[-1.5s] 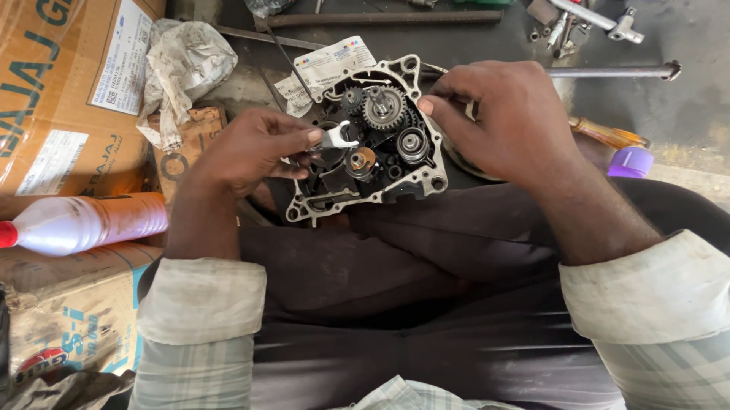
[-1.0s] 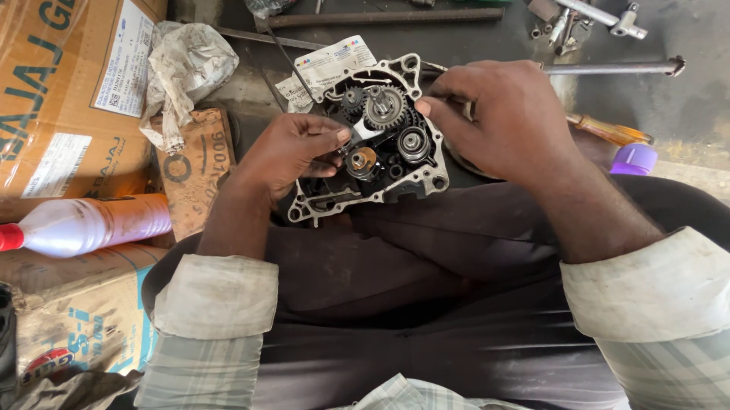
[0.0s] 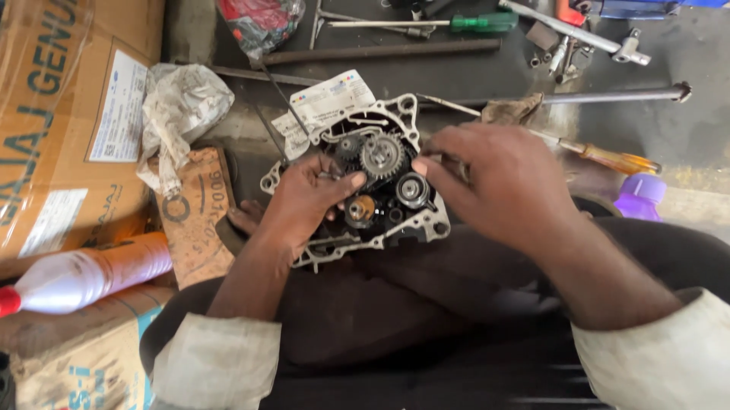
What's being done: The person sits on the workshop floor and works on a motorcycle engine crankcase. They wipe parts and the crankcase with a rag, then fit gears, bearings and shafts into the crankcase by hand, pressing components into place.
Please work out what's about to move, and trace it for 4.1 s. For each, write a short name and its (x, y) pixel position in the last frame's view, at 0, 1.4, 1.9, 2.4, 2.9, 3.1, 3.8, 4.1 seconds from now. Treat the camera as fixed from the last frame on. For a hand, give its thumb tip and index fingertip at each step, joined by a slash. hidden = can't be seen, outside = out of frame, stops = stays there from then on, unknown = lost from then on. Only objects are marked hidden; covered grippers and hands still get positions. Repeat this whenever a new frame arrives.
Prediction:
left hand: (360, 180)/(347, 183) (359, 180)/(362, 188) (358, 178)/(359, 186) (357, 176)/(357, 192) (355, 174)/(348, 203) (357, 176)/(351, 204) (360, 174)/(362, 190) (361, 178)/(362, 191)
right hand: (421, 169)/(437, 153) (354, 230)/(371, 192) (361, 231)/(370, 190) (358, 231)/(371, 193) (389, 191)/(411, 184) (429, 163)/(443, 156) (432, 173)/(434, 161) (430, 173)/(434, 159)

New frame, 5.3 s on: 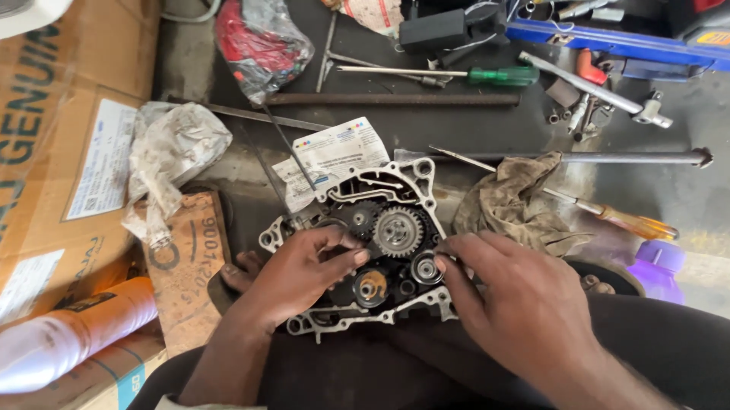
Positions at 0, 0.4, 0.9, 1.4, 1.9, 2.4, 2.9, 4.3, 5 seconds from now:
short steel fork shaft: hidden hidden hidden hidden hidden (468, 283) hidden (435, 298) hidden
left hand: (366, 255)/(360, 259) (370, 248)/(368, 254) (368, 255)/(364, 261) (359, 264)/(359, 270) (360, 261)/(363, 266) (367, 256)/(367, 262) (359, 250)/(360, 261) (364, 251)/(366, 258) (358, 256)/(347, 273)
right hand: (443, 265)/(451, 250) (467, 256)/(471, 241) (384, 320)/(397, 272) (359, 320)/(382, 281) (387, 318)/(407, 275) (444, 276)/(451, 250) (441, 266)/(434, 231) (419, 278)/(413, 268) (349, 328)/(349, 282)

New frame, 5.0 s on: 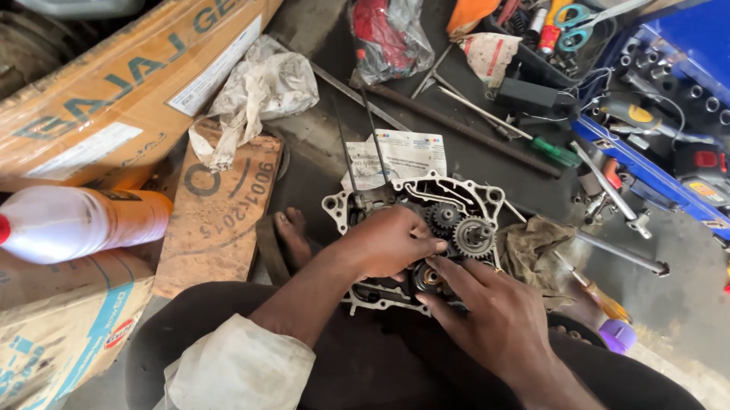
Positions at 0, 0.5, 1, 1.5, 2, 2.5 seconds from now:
left hand: (447, 245)/(421, 258) (445, 245)/(423, 257) (447, 245)/(425, 256) (443, 243)/(425, 255) (437, 244)/(434, 251) (438, 245)/(437, 254)
right hand: (425, 301)/(439, 262) (425, 300)/(435, 256) (422, 294)/(437, 262) (490, 264)/(494, 244) (463, 251)/(477, 230) (460, 253)/(458, 238)

